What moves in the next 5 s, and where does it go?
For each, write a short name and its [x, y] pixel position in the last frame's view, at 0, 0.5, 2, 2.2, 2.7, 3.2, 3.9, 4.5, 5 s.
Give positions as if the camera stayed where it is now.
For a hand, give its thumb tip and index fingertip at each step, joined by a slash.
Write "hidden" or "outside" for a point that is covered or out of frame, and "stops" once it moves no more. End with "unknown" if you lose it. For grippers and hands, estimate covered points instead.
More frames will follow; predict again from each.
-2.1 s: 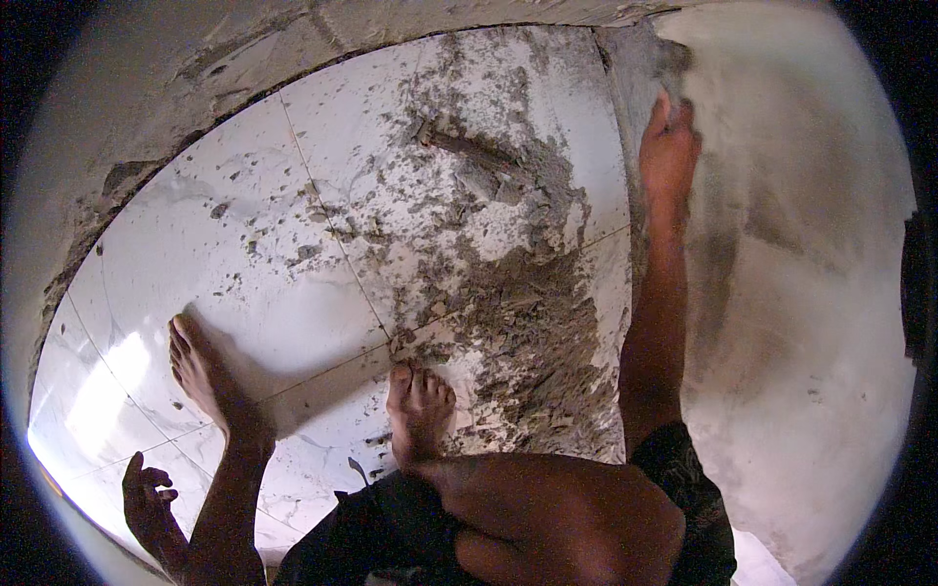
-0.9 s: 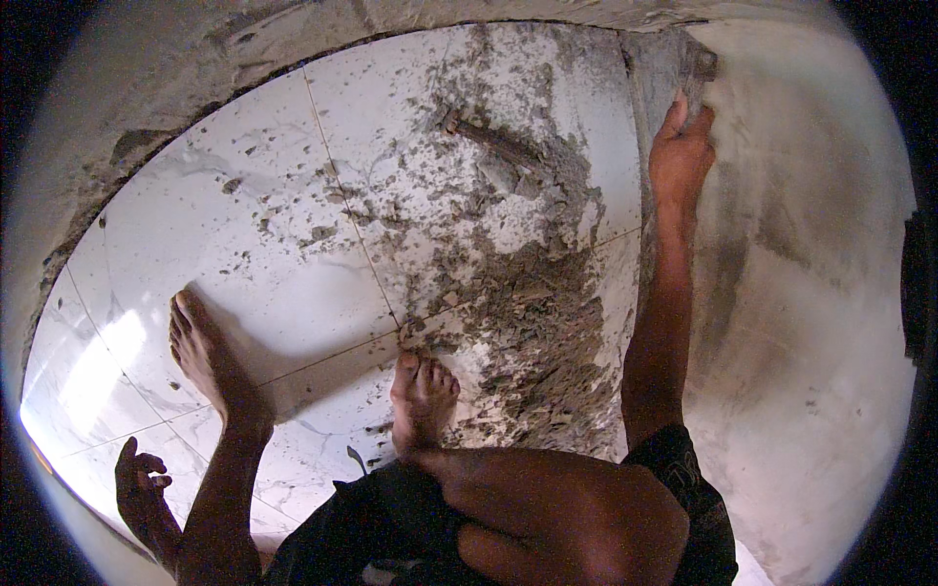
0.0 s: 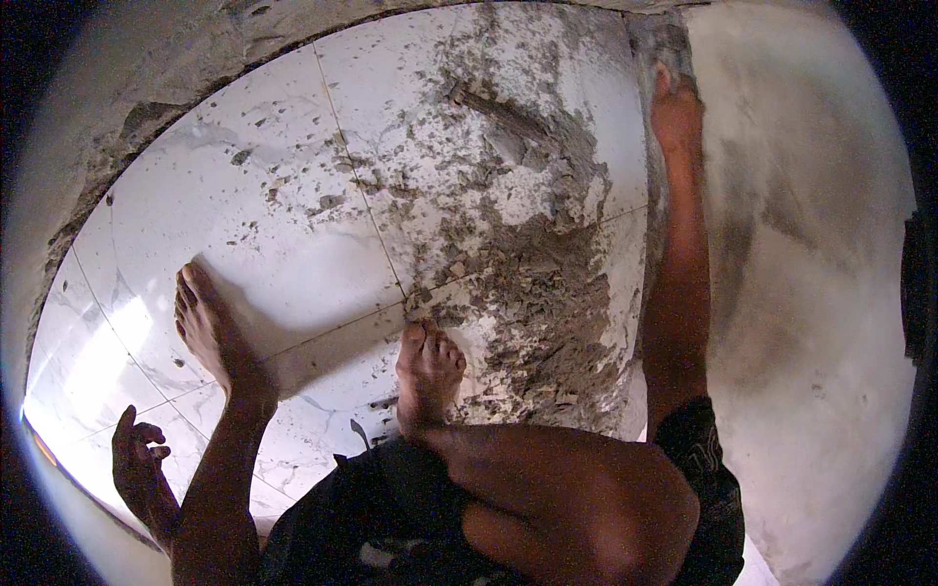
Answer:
wide mortar-covered paintbrush: [668, 53] [671, 53] [664, 64] [649, 64] [682, 75] [697, 80] [659, 67] [643, 42] [660, 48]
right hand: [661, 71]/[677, 79] [659, 69]/[676, 73] [654, 80]/[667, 88] [644, 84]/[662, 94] [675, 98]/[691, 109] [686, 98]/[697, 110] [644, 89]/[655, 105] [628, 68]/[651, 65] [641, 69]/[663, 71]

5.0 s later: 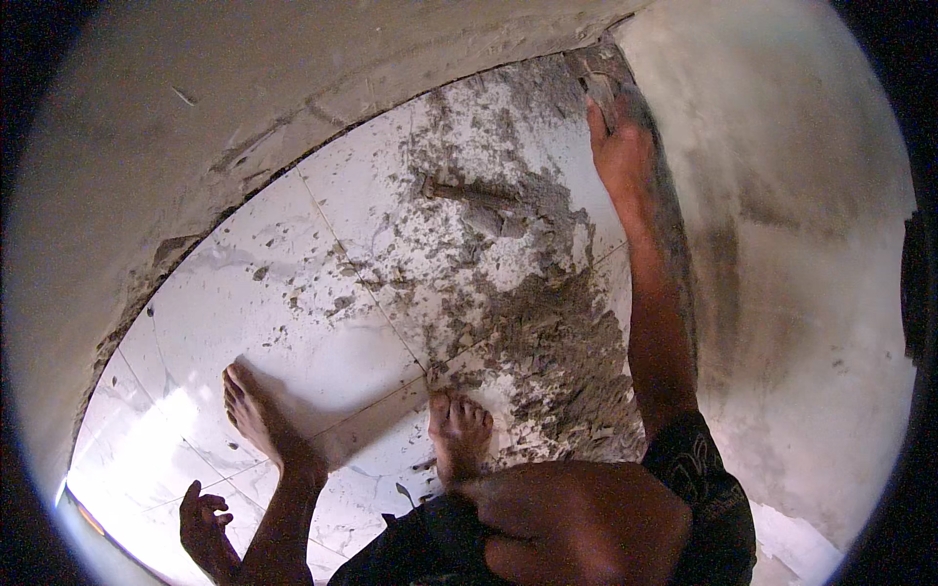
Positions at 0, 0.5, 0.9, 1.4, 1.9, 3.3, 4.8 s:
wide mortar-covered paintbrush: [599, 79] [587, 90] [586, 83] [600, 66] [607, 99] [629, 138] [639, 183]
right hand: [587, 108]/[610, 100] [572, 116]/[597, 109] [574, 114]/[600, 105] [588, 96]/[615, 94] [601, 130]/[625, 116] [617, 175]/[636, 157] [631, 225]/[651, 202]

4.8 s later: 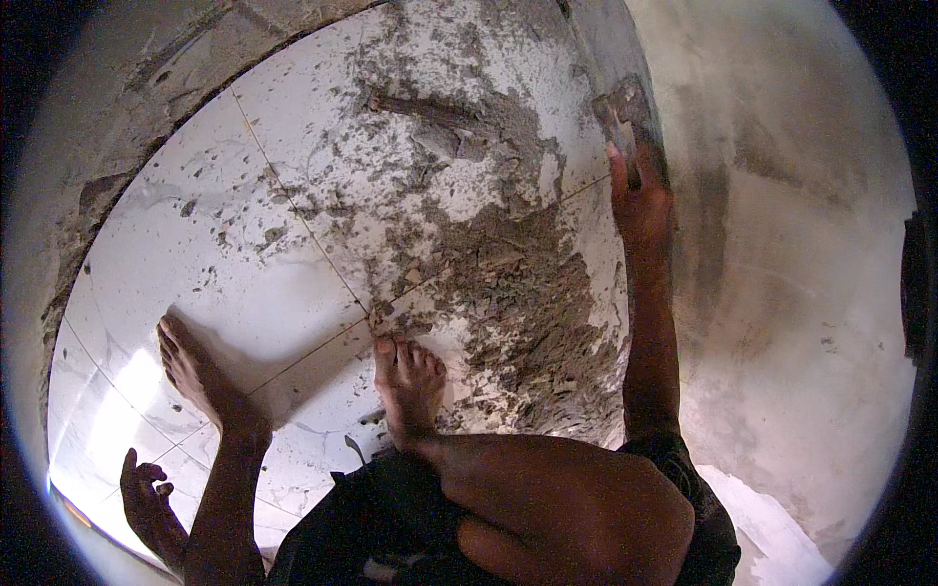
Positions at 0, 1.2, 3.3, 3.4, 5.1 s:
wide mortar-covered paintbrush: [623, 117] [621, 178] [627, 173] [622, 168] [572, 47]
left hand: [189, 336]/[167, 319] [188, 338]/[164, 320] [193, 336]/[168, 323] [196, 338]/[171, 325] [230, 313]/[210, 276]
right hand: [611, 160]/[635, 139] [621, 218]/[643, 198] [619, 209]/[642, 196] [619, 209]/[643, 195] [578, 87]/[603, 75]

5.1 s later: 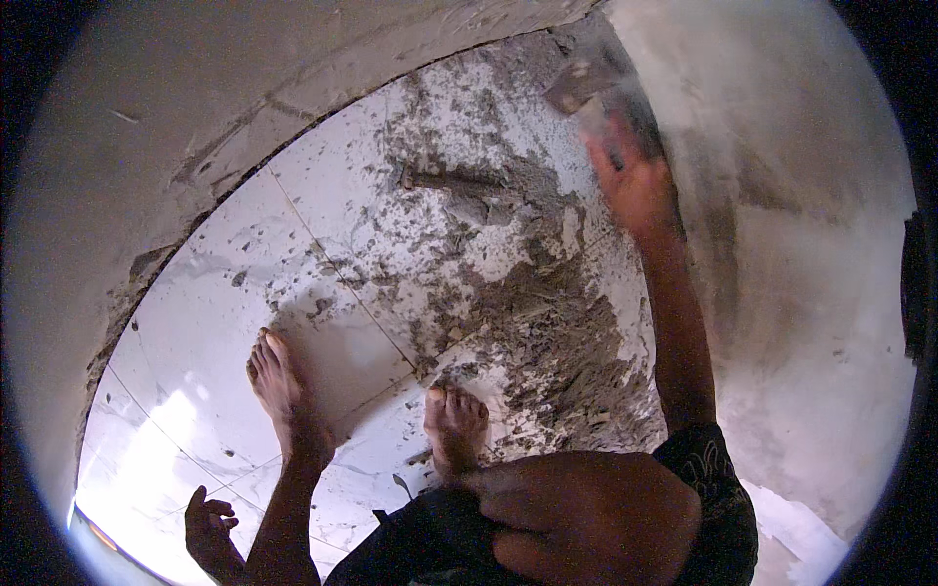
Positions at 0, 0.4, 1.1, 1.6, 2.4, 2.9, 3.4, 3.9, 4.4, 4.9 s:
wide mortar-covered paintbrush: [585, 97] [619, 102] [625, 101] [597, 96] [590, 42] [569, 202] [588, 308] [595, 315] stops
narrow dark-handled brush: [451, 182] [451, 182] [451, 182] [451, 182] [451, 182] [451, 182] [461, 183] [531, 227] [576, 104] [609, 84]
left hand: [283, 362]/[262, 328] [289, 357]/[264, 327] [285, 351]/[262, 324] [283, 355]/[265, 330] [277, 360]/[260, 336] [234, 422]/[223, 391] [433, 195]/[448, 171] [527, 247]/[518, 249] [566, 117]/[556, 113] [420, 125]/[419, 94]
right hand: [594, 139]/[617, 122] [611, 144]/[632, 124] [620, 139]/[633, 126] [598, 140]/[621, 121] [588, 64]/[600, 64] [572, 249]/[581, 239] [574, 347]/[590, 332] [595, 353]/[600, 301] [575, 132]/[558, 143] [610, 100]/[597, 109]

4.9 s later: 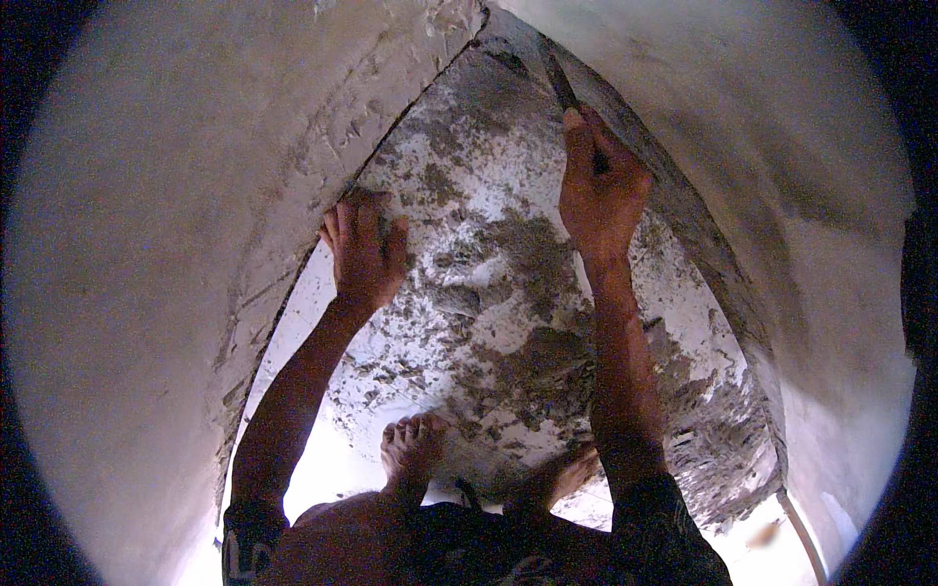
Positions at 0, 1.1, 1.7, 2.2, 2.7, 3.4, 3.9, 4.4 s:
narrow dark-handled brush: [564, 88] [569, 87] [525, 46] [585, 95] [572, 91] [546, 74] [572, 87] [556, 75]
left hand: [398, 220]/[383, 192] [410, 225]/[392, 196] [409, 225]/[395, 194] [412, 222]/[396, 193] [406, 224]/[389, 195] [411, 221]/[394, 191] stops
right hand: [569, 115]/[570, 124] [565, 92]/[572, 91] [530, 68]/[546, 85] [595, 114]/[603, 125] [567, 109]/[573, 113] [563, 92]/[571, 94] [576, 111]/[580, 115] [568, 106]/[576, 105]

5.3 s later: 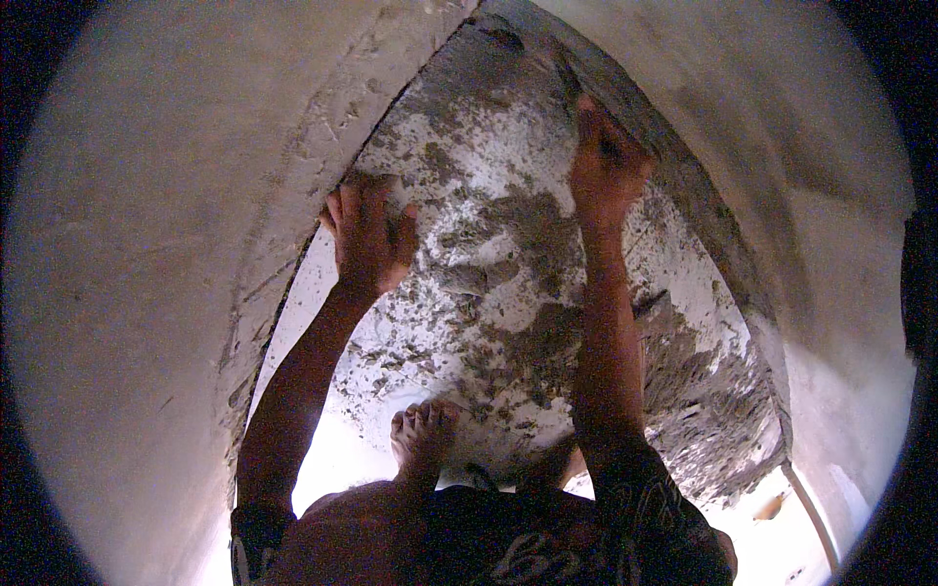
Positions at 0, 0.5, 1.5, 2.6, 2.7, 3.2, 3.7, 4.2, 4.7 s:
narrow dark-handled brush: [572, 84] [555, 77] [585, 73] [528, 31] [536, 36] [515, 23] [612, 104] [579, 76] [586, 85]
right hand: [586, 112]/[592, 112] [560, 94]/[565, 90] [599, 96]/[590, 117] [554, 58]/[564, 64] [552, 58]/[559, 67] [541, 57]/[547, 57] [621, 127]/[619, 135] [584, 116]/[600, 96] [586, 121]/[601, 103]

